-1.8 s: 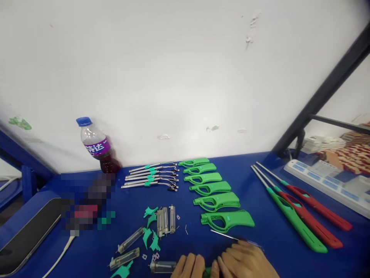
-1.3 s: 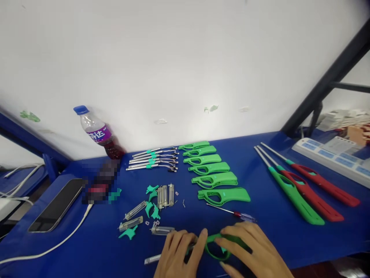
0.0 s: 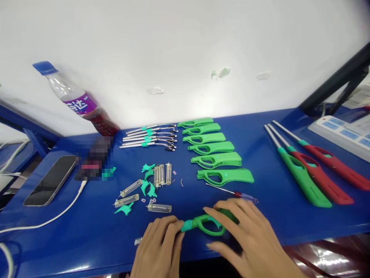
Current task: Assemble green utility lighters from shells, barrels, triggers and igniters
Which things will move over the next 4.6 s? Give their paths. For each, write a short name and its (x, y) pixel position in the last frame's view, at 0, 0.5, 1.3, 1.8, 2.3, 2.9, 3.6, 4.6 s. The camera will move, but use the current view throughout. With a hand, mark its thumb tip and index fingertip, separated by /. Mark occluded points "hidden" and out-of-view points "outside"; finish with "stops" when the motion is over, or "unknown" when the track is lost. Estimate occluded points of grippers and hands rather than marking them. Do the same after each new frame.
left hand: (177, 234)/(182, 225) (173, 235)/(183, 224) (178, 233)/(186, 230) (179, 233)/(191, 229) (179, 236)/(192, 224) (170, 237)/(190, 222) (173, 232)/(192, 222) (177, 233)/(187, 217)
right hand: (211, 236)/(205, 211) (203, 238)/(198, 218) (202, 236)/(200, 220) (203, 230)/(201, 215) (202, 229)/(201, 213) (202, 227)/(201, 213) (202, 227)/(200, 213) (206, 237)/(200, 217)

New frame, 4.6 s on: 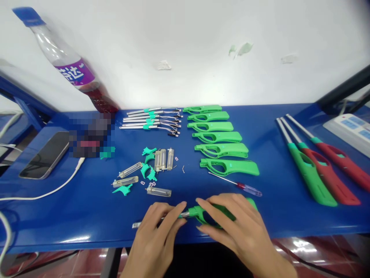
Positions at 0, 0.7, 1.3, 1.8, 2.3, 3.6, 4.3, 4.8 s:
green utility lighter with metal barrel: (197, 212) (195, 213) (197, 213) (200, 213) (200, 212) (203, 213) (211, 216) (207, 211)
left hand: (175, 217)/(186, 203) (175, 217)/(187, 205) (172, 217)/(189, 207) (174, 218)/(190, 207) (169, 219)/(190, 208) (180, 215)/(194, 211) (182, 216)/(193, 212) (187, 211)/(193, 212)
right hand: (205, 223)/(200, 203) (201, 222)/(196, 203) (206, 234)/(198, 206) (273, 204)/(296, 252) (245, 188)/(266, 221) (235, 184)/(257, 212) (249, 184)/(253, 207) (241, 175)/(240, 191)

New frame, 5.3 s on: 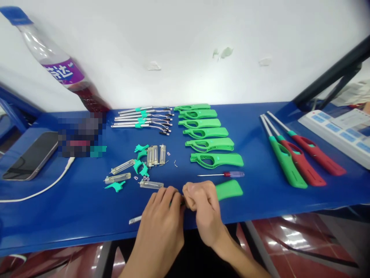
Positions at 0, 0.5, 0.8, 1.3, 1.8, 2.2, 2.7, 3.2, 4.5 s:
green utility lighter with metal barrel: (223, 191) (191, 200) (192, 201) (194, 206) (196, 208) (198, 208) (199, 223) (203, 224) (172, 209)
left hand: (176, 202)/(185, 205) (179, 202)/(186, 201) (172, 216)/(174, 191) (175, 212)/(183, 200) (171, 208)/(191, 202) (185, 211)/(188, 197) (177, 225)/(179, 230) (180, 230)/(184, 233) (165, 204)/(170, 201)
right hand: (187, 182)/(203, 210) (220, 189)/(223, 203) (220, 205)/(214, 188) (221, 212)/(216, 197) (221, 217)/(212, 200) (225, 212)/(216, 200) (228, 232)/(216, 215) (218, 235)/(224, 239) (197, 176)/(193, 176)

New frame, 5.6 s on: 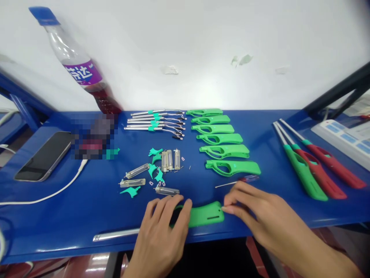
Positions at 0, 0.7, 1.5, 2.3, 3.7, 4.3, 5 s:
left hand: (184, 214)/(192, 204) (204, 216)/(210, 199) (201, 219)/(208, 204) (199, 216)/(208, 203) (201, 218)/(208, 202) stops
right hand: (226, 202)/(226, 210) (233, 195)/(232, 202) (226, 192)/(223, 193) (223, 204)/(221, 207) (224, 207)/(214, 206) (222, 217)/(210, 206) (222, 216)/(210, 203)

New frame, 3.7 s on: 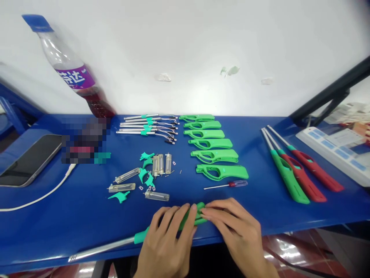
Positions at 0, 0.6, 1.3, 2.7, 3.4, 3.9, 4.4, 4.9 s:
small screwdriver with red and clear purple handle: (230, 185) (230, 185) (230, 185) (230, 185) (230, 185) (229, 186) (236, 190) (235, 214)
left hand: (189, 224)/(196, 207) (189, 223)/(196, 208) (190, 223)/(197, 208) (189, 225)/(197, 208) (187, 225)/(198, 208) (180, 227)/(203, 213) stops
right hand: (212, 211)/(202, 211) (210, 222)/(199, 210) (210, 221)/(198, 208) (214, 224)/(201, 209) (249, 187)/(246, 179) (248, 190)/(247, 180) (258, 197)/(254, 189) (265, 215)/(260, 213)

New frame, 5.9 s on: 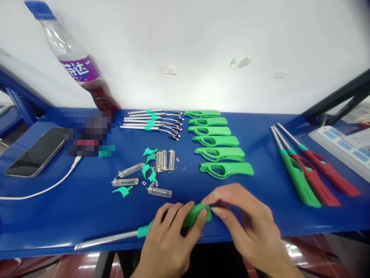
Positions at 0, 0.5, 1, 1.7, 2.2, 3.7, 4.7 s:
small screwdriver with red and clear purple handle: (220, 204) (221, 202) (222, 206) (217, 208) (225, 207) (224, 212) (221, 203)
right hand: (218, 208)/(208, 200) (220, 207)/(215, 196) (227, 211)/(215, 198) (221, 211)/(221, 211) (225, 206)/(227, 194) (230, 208)/(222, 201) (228, 202)/(217, 182)

